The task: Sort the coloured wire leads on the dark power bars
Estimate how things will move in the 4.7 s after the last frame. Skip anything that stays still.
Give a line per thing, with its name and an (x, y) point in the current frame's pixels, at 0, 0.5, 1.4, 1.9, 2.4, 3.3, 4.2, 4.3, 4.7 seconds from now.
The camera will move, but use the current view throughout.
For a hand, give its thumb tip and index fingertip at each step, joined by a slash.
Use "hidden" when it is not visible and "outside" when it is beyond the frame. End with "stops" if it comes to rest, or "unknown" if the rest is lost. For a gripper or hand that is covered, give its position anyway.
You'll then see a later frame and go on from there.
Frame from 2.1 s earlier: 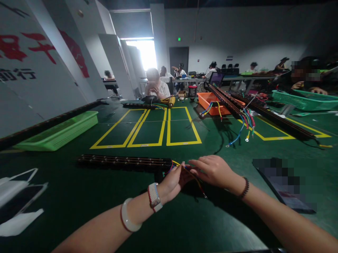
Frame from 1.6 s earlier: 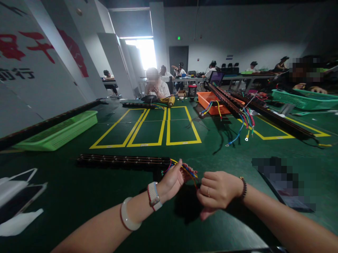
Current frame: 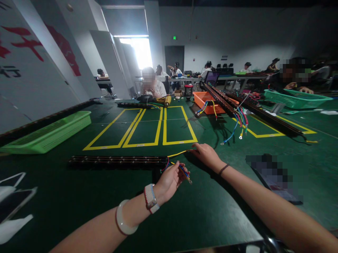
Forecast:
left hand: (180, 163)/(183, 165) (181, 161)/(187, 164) (180, 161)/(185, 163) (180, 160)/(185, 161) (180, 161)/(185, 161) (181, 161)/(184, 162) (179, 163)/(179, 171) stops
right hand: (192, 152)/(193, 148) (194, 157)/(193, 156) (192, 174)/(189, 172) (191, 167)/(190, 167) (188, 178)/(184, 175) (192, 167)/(190, 167) (193, 164)/(192, 163) (193, 165)/(191, 162) (195, 188)/(194, 175)

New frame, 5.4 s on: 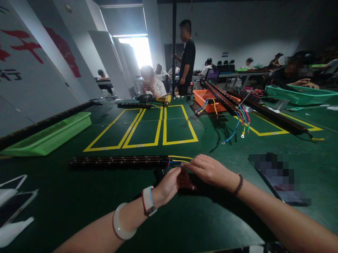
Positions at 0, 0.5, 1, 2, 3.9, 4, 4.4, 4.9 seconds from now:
left hand: (185, 166)/(188, 175) (189, 168)/(190, 182) (190, 168)/(189, 182) (192, 171)/(191, 184) (181, 161)/(186, 162) (181, 161)/(185, 163) (180, 162)/(186, 162) (181, 159)/(190, 156)
right hand: (193, 170)/(184, 166) (196, 168)/(187, 171) (192, 165)/(192, 165) (188, 159)/(186, 160) (183, 174)/(180, 167) (184, 174)/(180, 165) (184, 166)/(194, 170) (181, 168)/(184, 176)

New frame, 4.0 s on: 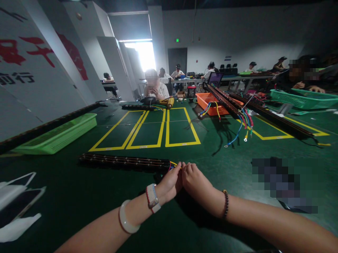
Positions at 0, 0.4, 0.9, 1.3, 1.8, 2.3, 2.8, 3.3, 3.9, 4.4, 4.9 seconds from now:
left hand: (183, 164)/(187, 165) (182, 164)/(188, 164) (183, 161)/(192, 159) (181, 161)/(188, 162) (184, 164)/(187, 164) (183, 161)/(188, 165) (182, 160)/(186, 166) (180, 162)/(184, 168) (180, 163)/(183, 171) (181, 161)/(186, 166) (181, 162)/(187, 166)
right hand: (186, 177)/(182, 167) (186, 168)/(196, 172) (184, 170)/(186, 178) (188, 170)/(189, 172) (191, 171)/(186, 171) (192, 187)/(189, 176) (198, 181)/(190, 178) (195, 149)/(198, 150) (192, 149)/(195, 150) (191, 156)/(190, 153) (195, 179)/(190, 177)

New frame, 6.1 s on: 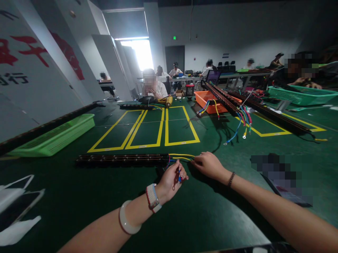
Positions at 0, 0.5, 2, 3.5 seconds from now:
left hand: (180, 160)/(180, 169) (180, 161)/(181, 170) (192, 168)/(195, 177) (198, 179)/(192, 191)
right hand: (192, 161)/(198, 165) (191, 164)/(198, 163) (195, 170)/(191, 168) (162, 167)/(167, 155)

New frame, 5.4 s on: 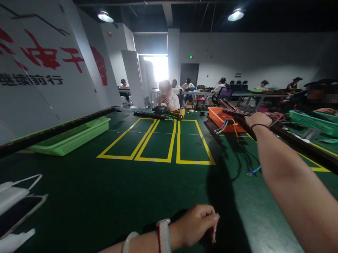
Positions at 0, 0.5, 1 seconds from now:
right hand: (245, 118)/(255, 119) (241, 117)/(245, 118) (250, 109)/(249, 110)

